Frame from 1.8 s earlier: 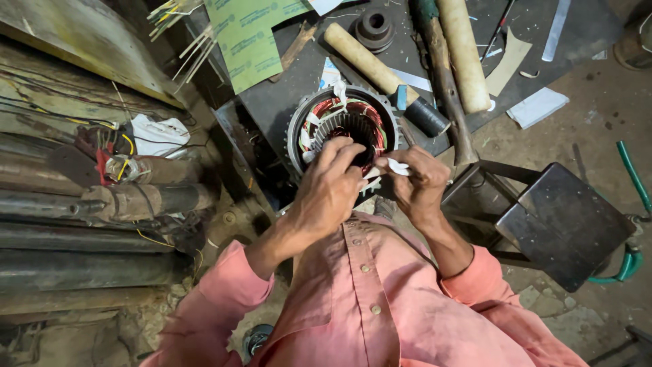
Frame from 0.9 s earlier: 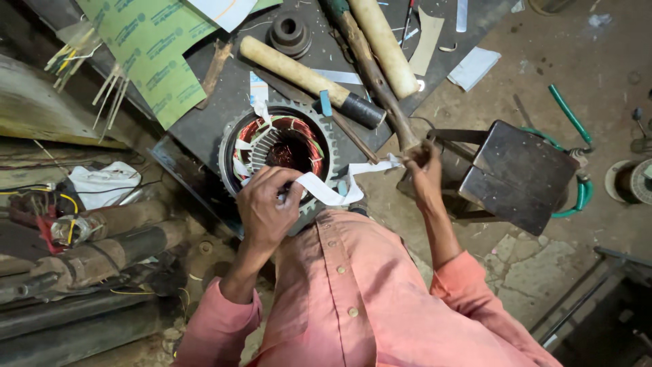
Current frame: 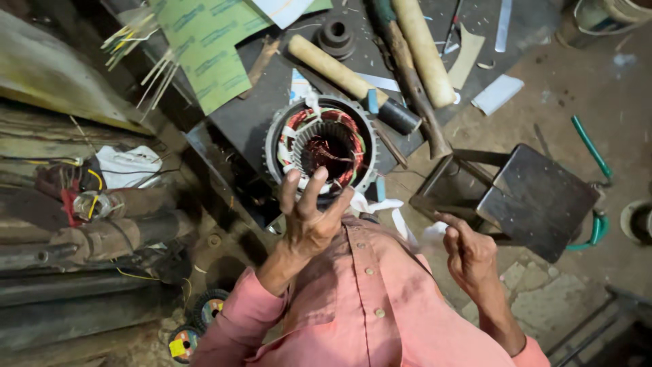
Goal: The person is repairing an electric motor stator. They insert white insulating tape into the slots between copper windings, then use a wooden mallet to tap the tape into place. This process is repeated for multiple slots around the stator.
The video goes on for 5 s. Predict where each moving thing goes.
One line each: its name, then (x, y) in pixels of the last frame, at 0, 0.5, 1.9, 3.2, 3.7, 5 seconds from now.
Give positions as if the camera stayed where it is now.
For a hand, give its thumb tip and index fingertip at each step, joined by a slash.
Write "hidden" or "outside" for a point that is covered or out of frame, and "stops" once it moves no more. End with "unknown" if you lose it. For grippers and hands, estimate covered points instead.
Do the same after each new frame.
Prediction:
white insulating tape strip: (392, 212) (389, 210) (365, 223) (359, 218) (371, 209) (358, 202)
right hand: (452, 227)/(442, 215) (443, 215)/(448, 224) (375, 196)/(368, 182) (366, 201)/(355, 182) (429, 188)/(428, 170) (371, 200)/(363, 180)

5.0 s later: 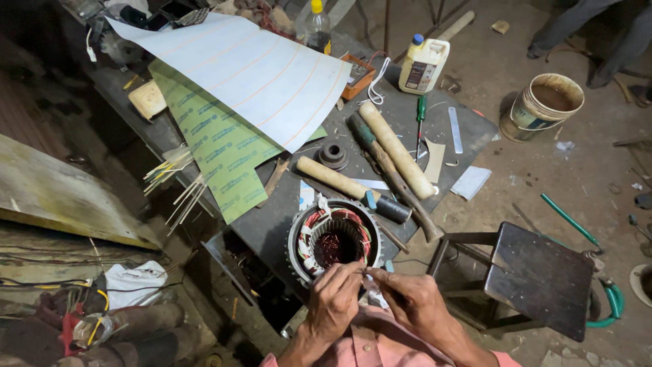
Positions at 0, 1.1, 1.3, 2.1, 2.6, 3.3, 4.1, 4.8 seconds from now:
white insulating tape strip: (373, 290) (381, 288) (379, 295) (384, 309) (378, 311) (399, 237) (384, 293) (375, 279)
motor stator with copper windings: (334, 241) (336, 247) (337, 249) (346, 259) (356, 269) (347, 255) (333, 247) (326, 243)
left hand: (358, 277)/(360, 274) (367, 303)/(369, 284) (374, 297)/(370, 284) (375, 317)/(376, 304) (380, 322)/(384, 322) (378, 308)/(376, 297) (375, 293)/(372, 289) (362, 275)/(363, 271)
right hand: (384, 288)/(374, 268) (399, 269)/(392, 247) (389, 273)/(384, 247) (410, 277)/(395, 255) (410, 278)/(382, 248) (406, 275)/(373, 248) (360, 264)/(369, 263) (366, 258)/(354, 254)

